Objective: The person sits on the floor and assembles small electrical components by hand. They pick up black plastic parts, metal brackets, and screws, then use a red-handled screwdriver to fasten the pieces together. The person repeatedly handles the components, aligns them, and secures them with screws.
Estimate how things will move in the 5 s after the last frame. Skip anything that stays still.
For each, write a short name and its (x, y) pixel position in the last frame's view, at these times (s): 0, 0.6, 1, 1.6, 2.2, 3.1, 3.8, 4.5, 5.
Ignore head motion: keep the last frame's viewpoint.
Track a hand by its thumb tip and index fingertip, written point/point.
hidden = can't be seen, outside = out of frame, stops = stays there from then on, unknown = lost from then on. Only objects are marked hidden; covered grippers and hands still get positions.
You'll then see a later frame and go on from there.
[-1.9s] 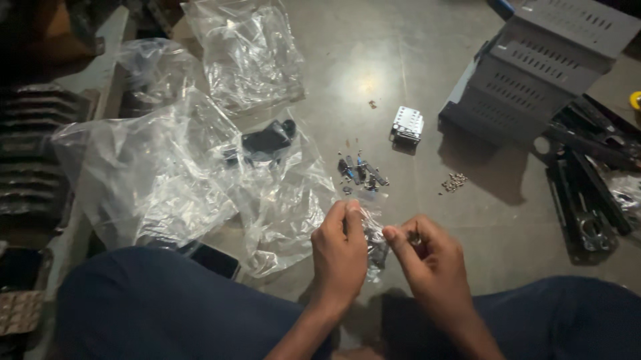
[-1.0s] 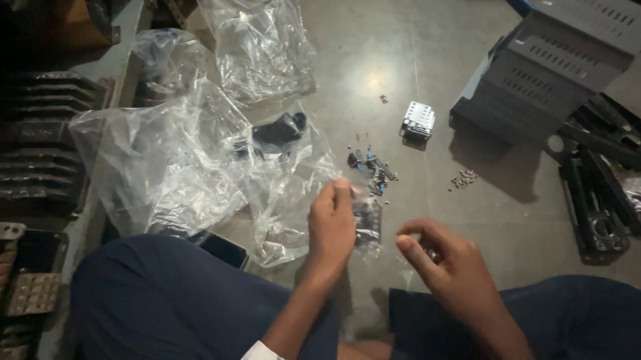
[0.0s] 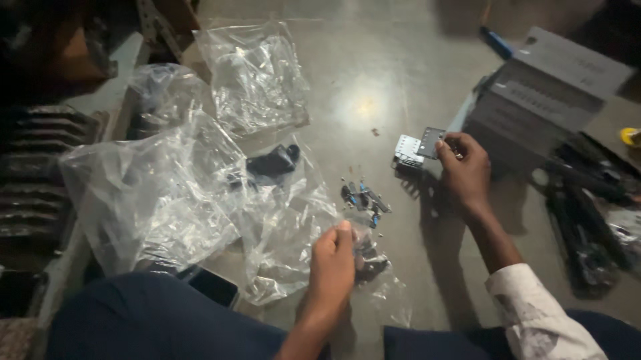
red-handled stubby screwdriver: (458, 153) hidden hidden hidden (411, 252) (384, 244) (419, 239) (413, 248) (417, 242)
small clear plastic parts bag: (373, 268) (366, 254) (366, 259) (356, 327) (369, 320) stops
small perforated metal plate: (433, 143) (400, 148) stops
tiny clear plastic component pouch: (369, 262) (365, 240) (399, 222) (414, 218) (369, 253) (372, 243) (375, 245) (378, 259) (380, 254)
round black plastic knob: hidden hidden (404, 228) (411, 225) (367, 258) hidden (376, 255) hidden hidden
left hand: (345, 222)/(359, 242) (338, 214)/(352, 226) (336, 212)/(353, 220) (386, 270)/(367, 271) (366, 229)/(371, 230) (365, 230)/(364, 231) (361, 223)/(364, 224) (380, 255)/(361, 239) (375, 254)/(372, 230)
right hand: (439, 143)/(444, 138) (379, 240)/(370, 241) (421, 226)/(411, 235) (427, 222)/(420, 220) (382, 249)/(375, 242) (377, 254)/(380, 236) (395, 243)/(393, 231) (393, 246)/(396, 254) (389, 245)/(391, 229)

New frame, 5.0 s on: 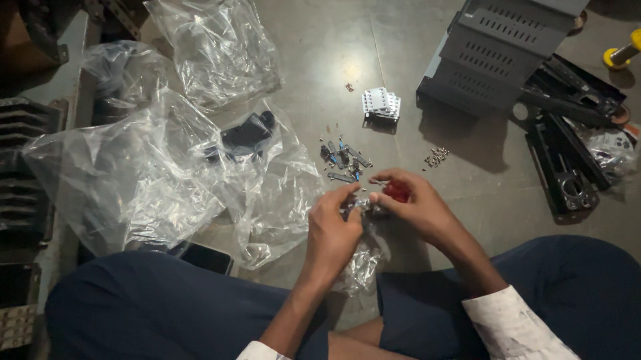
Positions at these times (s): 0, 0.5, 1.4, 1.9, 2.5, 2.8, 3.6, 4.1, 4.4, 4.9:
red-handled stubby screwdriver: (397, 191) (400, 189) (398, 191) (399, 187) (439, 185) (454, 184) (459, 213) stops
tiny clear plastic component pouch: (363, 207) (367, 203) (367, 204) (366, 206) (373, 182) (415, 196) (430, 207) stops
left hand: (358, 208)/(353, 186) (351, 208)/(348, 199) (349, 195)/(349, 187) (347, 190)/(344, 185) (350, 203)/(348, 186) (350, 202)/(352, 193) (320, 188)/(326, 186) (335, 210)/(337, 197) (333, 216)/(339, 201) (341, 210)/(338, 200)
right hand: (371, 198)/(373, 184) (379, 193)/(379, 190) (375, 197)/(376, 186) (378, 191)/(379, 185) (395, 172)/(396, 178) (427, 189)/(439, 195) (364, 217)/(365, 200) (385, 203)/(380, 192) (369, 218)/(369, 207) (366, 230)/(362, 217)

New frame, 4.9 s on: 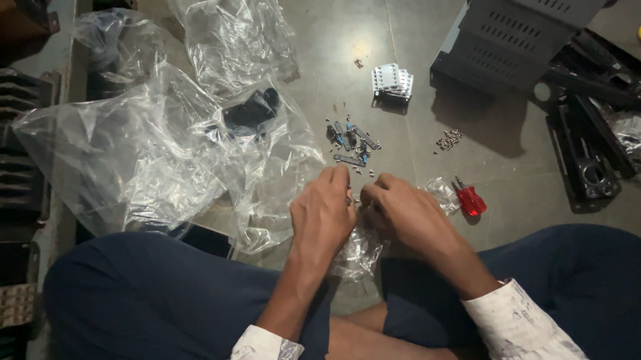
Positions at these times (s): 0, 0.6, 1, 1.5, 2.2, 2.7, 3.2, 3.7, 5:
black rectangular plastic plate: hidden hidden (339, 185) (347, 189) (370, 179) (370, 173) hidden hidden (355, 139)
small blue-tipped electronic components: hidden (416, 168) (405, 170) (393, 181) (388, 184) (397, 180) (379, 187) hidden hidden
left hand: (347, 194)/(344, 184) (356, 190)/(348, 181) (370, 176)/(359, 169) (376, 175)/(370, 162) (363, 166)/(363, 150) (292, 189)/(283, 141) (373, 200)/(375, 162) (366, 169)/(361, 158) (363, 146)/(358, 132)
right hand: (371, 215)/(368, 202) (393, 172)/(395, 171) (408, 146)/(379, 156) (417, 145)/(374, 160) (413, 140)/(369, 161) (418, 132)/(361, 150) (396, 139)/(349, 163) (390, 149)/(345, 171) (394, 158)/(371, 144)

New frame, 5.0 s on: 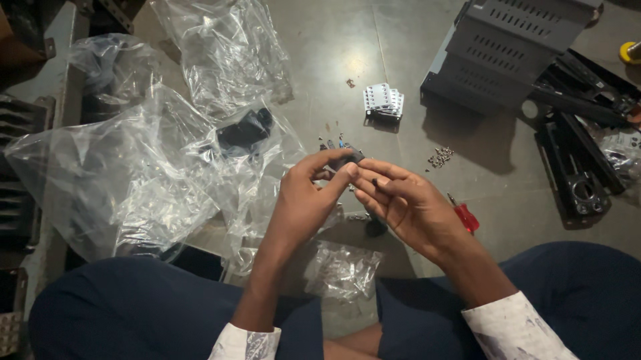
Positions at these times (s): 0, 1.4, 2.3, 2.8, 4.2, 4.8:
black rectangular plastic plate: (346, 160) (412, 164) (415, 162) (405, 172) (409, 164) (413, 161)
round black plastic knob: hidden hidden (368, 175) (378, 173) (396, 175) (391, 167)
left hand: (353, 167)/(349, 153) (380, 209)/(366, 196) (382, 187)/(370, 162) (383, 184)/(376, 162) (380, 185)/(397, 156) (378, 178)/(380, 146)
right hand: (384, 179)/(362, 164) (423, 150)/(405, 149) (431, 153)/(389, 150) (420, 159)/(392, 161) (423, 158)/(388, 156) (431, 152)/(392, 150)

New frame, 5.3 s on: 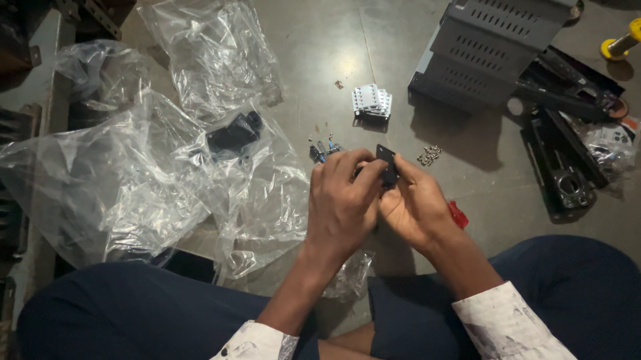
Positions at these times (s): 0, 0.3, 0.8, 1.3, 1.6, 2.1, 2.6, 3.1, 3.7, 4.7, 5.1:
tiny clear plastic component pouch: (403, 221) (403, 221) (403, 221) (403, 221) (403, 221) (403, 221) (403, 221) (403, 221) (403, 221) (528, 245) hidden
black rectangular plastic plate: (387, 164) (384, 163) (384, 164) (387, 164) (345, 216) hidden hidden hidden hidden hidden hidden
round black plastic knob: (384, 178) (386, 185) (379, 180) (373, 175) (356, 231) hidden hidden hidden hidden hidden hidden
narrow black plastic strip: (367, 217) (367, 217) (367, 217) (367, 217) (367, 217) (367, 217) (367, 217) (361, 212) (342, 196) stops
large clear bag of black plastic parts: (252, 187) (252, 187) (252, 187) (262, 182) (257, 186) (247, 172) (238, 181) (244, 184) (243, 185) (253, 193) (254, 189)
left hand: (381, 186)/(383, 162) (376, 181)/(378, 160) (371, 173)/(368, 155) (278, 223)/(287, 166) (246, 244)/(236, 196) (259, 201)/(251, 191) (191, 174)/(179, 167) (190, 173)/(183, 163) (178, 184)/(177, 159) (214, 188)/(212, 173) (248, 192)/(234, 158)
right hand: (399, 156)/(378, 154) (396, 158)/(375, 156) (397, 154)/(375, 153) (397, 153)/(374, 157) (346, 201)/(327, 209) (271, 180)/(262, 189) (281, 233)/(272, 213) (372, 224)/(372, 215) (352, 208)/(350, 193) (559, 265)/(573, 244) (635, 335)/outside

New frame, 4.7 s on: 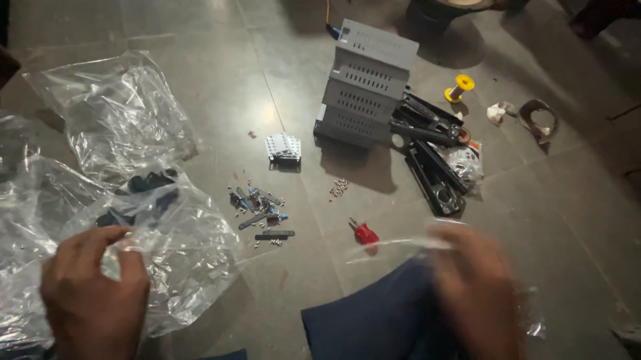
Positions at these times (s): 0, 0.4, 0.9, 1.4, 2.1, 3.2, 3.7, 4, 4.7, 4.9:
red-handled stubby screwdriver: (365, 234) (365, 234) (365, 234) (365, 234) (358, 228) (361, 195) (316, 242) (325, 242) (337, 243) (334, 251)
small clear packet of components: (464, 165) (464, 165) (459, 160) (476, 160) (276, 250) (284, 259) (289, 252) (267, 244) (300, 259) (306, 268)
left hand: (125, 252)/(121, 237) (165, 250)/(147, 217) (133, 255)/(125, 224) (165, 253)/(148, 208) (246, 225)/(267, 236) (263, 263)/(267, 229) (268, 231)/(273, 232) (244, 226)/(257, 228) (273, 239)/(278, 239) (291, 261)/(285, 255)
right hand: (442, 261)/(446, 242) (517, 307)/(523, 285) (452, 163)/(463, 148) (474, 156)/(491, 155) (352, 234)/(361, 216) (348, 195)/(357, 191) (295, 247)/(296, 242) (275, 268)/(292, 270) (315, 245)/(319, 251) (317, 253)/(327, 249)

